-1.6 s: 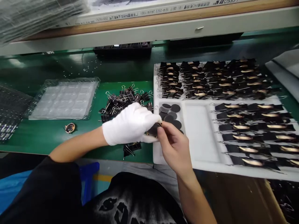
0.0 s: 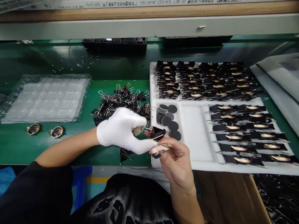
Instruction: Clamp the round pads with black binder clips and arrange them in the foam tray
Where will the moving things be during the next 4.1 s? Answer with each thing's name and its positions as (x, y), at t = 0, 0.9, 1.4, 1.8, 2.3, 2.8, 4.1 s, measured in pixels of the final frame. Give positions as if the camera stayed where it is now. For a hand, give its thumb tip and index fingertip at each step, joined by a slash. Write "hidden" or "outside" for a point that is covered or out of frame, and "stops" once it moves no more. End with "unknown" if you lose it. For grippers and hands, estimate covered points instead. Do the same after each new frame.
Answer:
rose-gold watch case: (159, 150) (170, 121) (185, 128) (160, 130) (139, 138) (132, 137) (129, 132)
dark round pad: (158, 154) (171, 126) (186, 132) (161, 133) (137, 140) (130, 140) hidden
black binder clip: (158, 134) (159, 127) (173, 139) (157, 143) (148, 154) (139, 155) hidden
black binder clip: hidden hidden hidden hidden (142, 127) (137, 128) (124, 125)
left hand: (153, 140)/(131, 134) (153, 131)/(134, 135) (140, 103)/(128, 107) (138, 105)/(130, 115) (144, 97)/(145, 115) (145, 98)/(141, 121) (139, 87)/(125, 114)
right hand: (159, 153)/(156, 147) (169, 126)/(164, 123) (190, 129)/(180, 127) (166, 129)/(158, 125) (135, 141)/(135, 130) (130, 140)/(129, 129) (126, 131)/(126, 124)

